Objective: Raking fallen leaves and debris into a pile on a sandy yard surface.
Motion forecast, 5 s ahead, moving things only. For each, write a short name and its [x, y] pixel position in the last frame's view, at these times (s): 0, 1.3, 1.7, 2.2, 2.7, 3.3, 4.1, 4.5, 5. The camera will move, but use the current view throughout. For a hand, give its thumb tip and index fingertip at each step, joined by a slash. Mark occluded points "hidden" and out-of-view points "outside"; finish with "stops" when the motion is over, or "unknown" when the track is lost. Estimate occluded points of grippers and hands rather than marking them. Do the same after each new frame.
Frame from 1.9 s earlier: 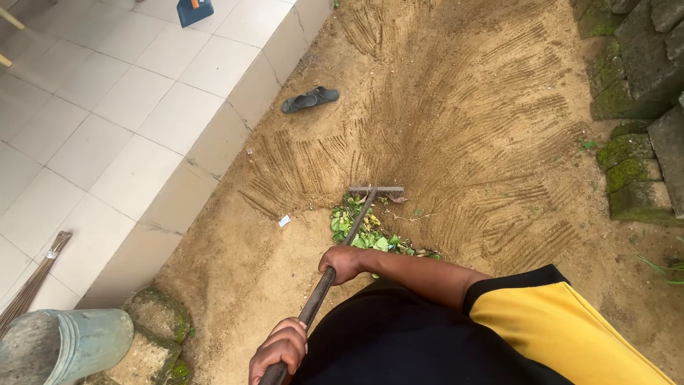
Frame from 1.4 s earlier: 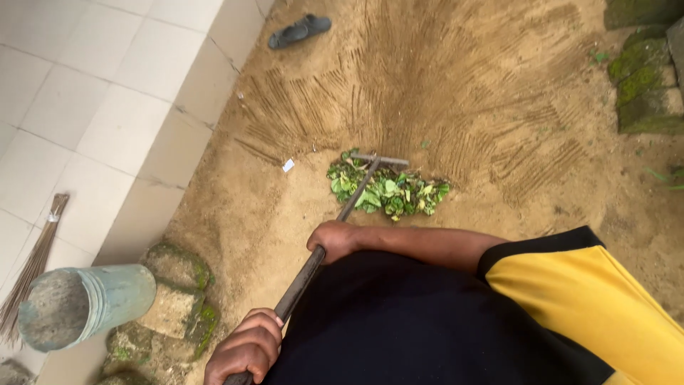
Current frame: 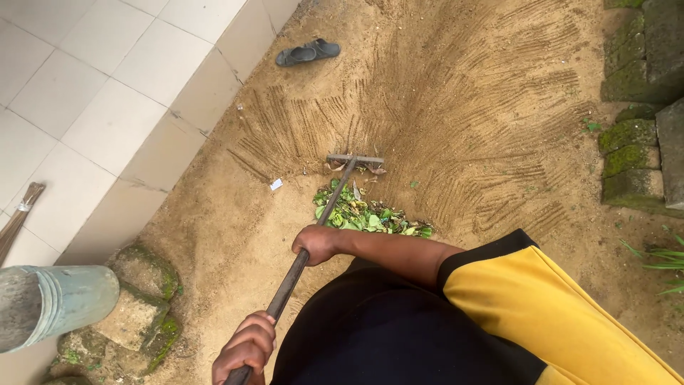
long-handled metal rake: [314, 233] [250, 301] [265, 312] [259, 376] [252, 373] [213, 290] [227, 343] [246, 339] [283, 281]
pile of green leaves: [366, 214] [366, 214] [366, 214] [337, 311] [322, 341] [241, 323] [241, 323] [303, 323] [379, 234]
small white paper scrap: [276, 184] [276, 184] [276, 184] [276, 184] [276, 184] [276, 184] [276, 250] [290, 249] [304, 248]
left hand: [268, 350]/[257, 367] outside outside outside outside outside outside outside outside
right hand: [305, 263]/[311, 255] [264, 304]/[265, 296] [277, 317]/[280, 309] outside/[267, 378] [261, 383]/[263, 370] [234, 298]/[236, 292] [230, 369]/[237, 357] [241, 371]/[244, 360] [277, 298]/[283, 289]

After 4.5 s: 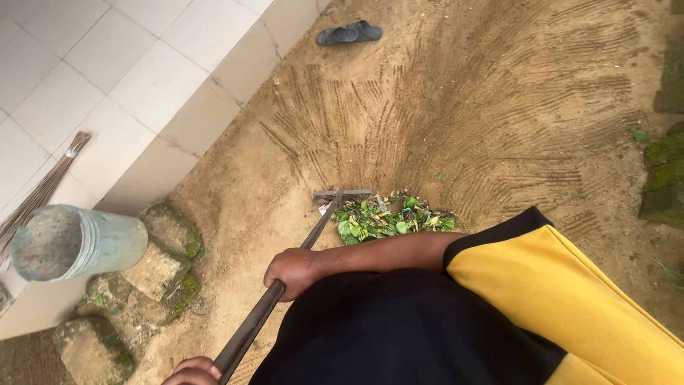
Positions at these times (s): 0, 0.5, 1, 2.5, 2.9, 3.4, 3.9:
long-handled metal rake: [292, 267] [336, 215] [333, 223] [430, 254] [436, 271] [430, 321] [428, 341]
pile of green leaves: [390, 219] [401, 218] [401, 218] [401, 218] [401, 218] [418, 242] [417, 246]
small white paper scrap: [324, 209] [336, 210] [347, 211] stops
left hand: [219, 384]/outside [299, 326]/[284, 332] [274, 305]/[258, 317] [409, 364]/[388, 365] outside outside outside
right hand: [282, 298]/[285, 289] [319, 240]/[325, 232] [315, 243]/[324, 236] [400, 262]/[407, 258] [399, 277]/[406, 274] [387, 321]/[395, 317] [390, 339]/[397, 333]

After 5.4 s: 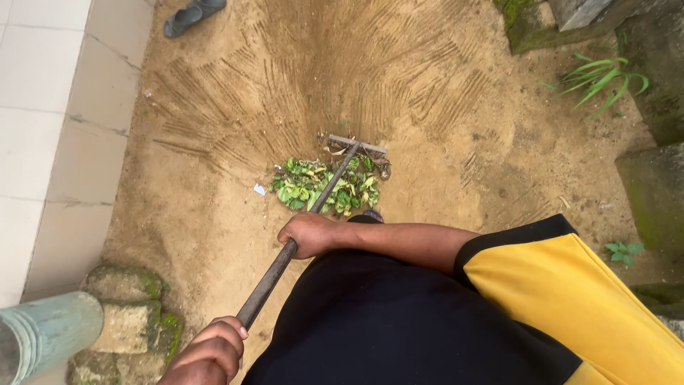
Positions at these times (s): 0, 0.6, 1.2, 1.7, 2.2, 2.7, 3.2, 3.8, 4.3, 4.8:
long-handled metal rake: [302, 228] [289, 248] [275, 180] [263, 232] [282, 280] [325, 198] [344, 175] [330, 212] [330, 240] [381, 184]
pile of green leaves: [325, 186] [322, 182] [322, 182] [315, 189] [325, 197] [336, 184] [336, 184] [336, 184] [346, 183] [366, 177]
left hand: outside outside [194, 308]/[231, 291] [196, 374]/outside outside [275, 333]/[262, 335] [289, 277]/[278, 281] unknown
right hand: [293, 252]/[298, 246] [285, 268]/[289, 259] [284, 200]/[287, 196] [267, 259]/[269, 252] [275, 306]/[276, 295] [320, 214]/[323, 208] [335, 198]/[338, 193] [320, 233]/[326, 227] [314, 266]/[317, 258] [360, 202]/[362, 197]

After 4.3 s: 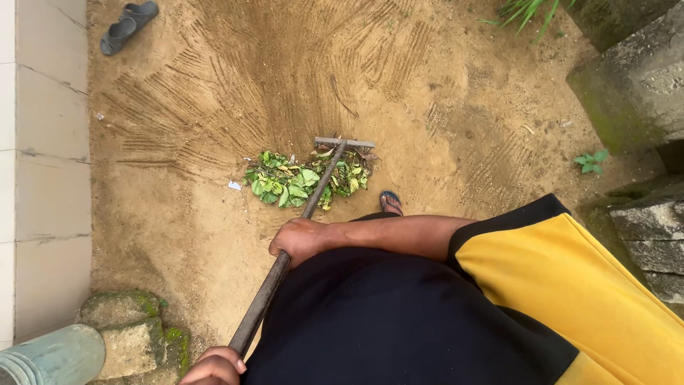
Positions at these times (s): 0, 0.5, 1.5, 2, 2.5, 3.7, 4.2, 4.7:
long-handled metal rake: [295, 237] [327, 166] [338, 180] [335, 211] [381, 149] [367, 170] [356, 190] [415, 115]
pile of green leaves: [306, 178] [325, 164] stops
left hand: [238, 384]/outside [306, 315]/[286, 317] unknown
right hand: [287, 268]/[288, 258] [318, 191]/[318, 186] [329, 203]/[336, 196] [324, 234]/[326, 228] [358, 172]/[362, 170] [344, 188]/[348, 185] [340, 209]/[342, 205] [407, 132]/[408, 131]

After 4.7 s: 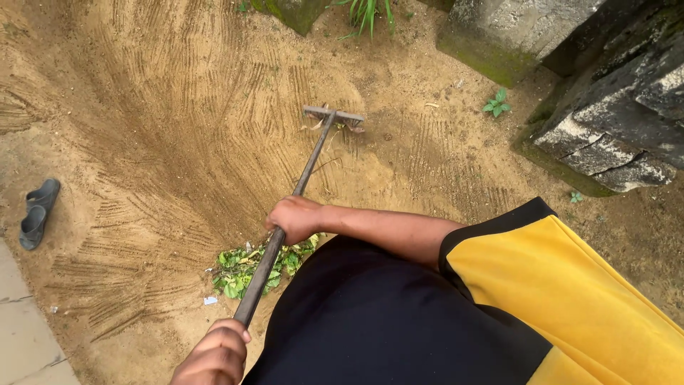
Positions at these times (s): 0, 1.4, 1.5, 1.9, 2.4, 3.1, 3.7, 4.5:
long-handled metal rake: [286, 215] [280, 291] [279, 304] [282, 312] [301, 231] [324, 163] [298, 221] [254, 275]
right hand: [289, 234]/[289, 234] [269, 318]/[276, 309] [267, 332]/[274, 323] [274, 341]/[279, 333] [295, 244]/[297, 239] [318, 187]/[325, 183] [298, 235]/[304, 232] [279, 273]/[271, 270]

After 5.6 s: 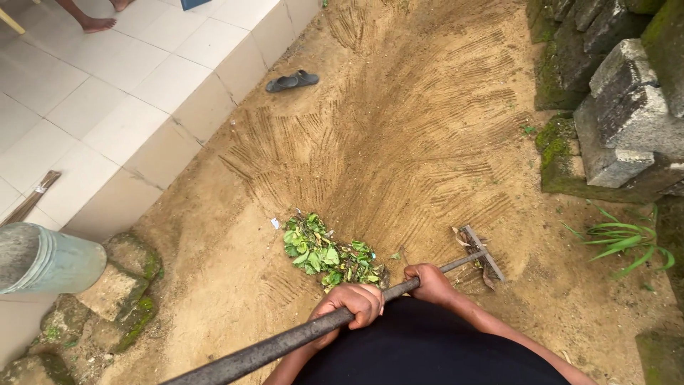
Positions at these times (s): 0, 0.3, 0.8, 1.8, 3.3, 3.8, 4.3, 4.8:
long-handled metal rake: [385, 296] [356, 300] [336, 300] [362, 295] [366, 277] [355, 288] [351, 276] [365, 234]
left hand: [322, 323]/[345, 323] [283, 321]/[312, 324] [257, 323]/[307, 317] [280, 350]/[336, 325] [326, 319]/[353, 316] [318, 322]/[333, 326] [337, 299]/[356, 294] [381, 251]/[386, 238]
right hand: [410, 287]/[414, 285] [393, 291]/[394, 285] [387, 294]/[394, 286] [392, 291]/[393, 283] [366, 278]/[371, 273] [357, 293]/[355, 286] [360, 273]/[362, 262] [373, 243]/[362, 224]

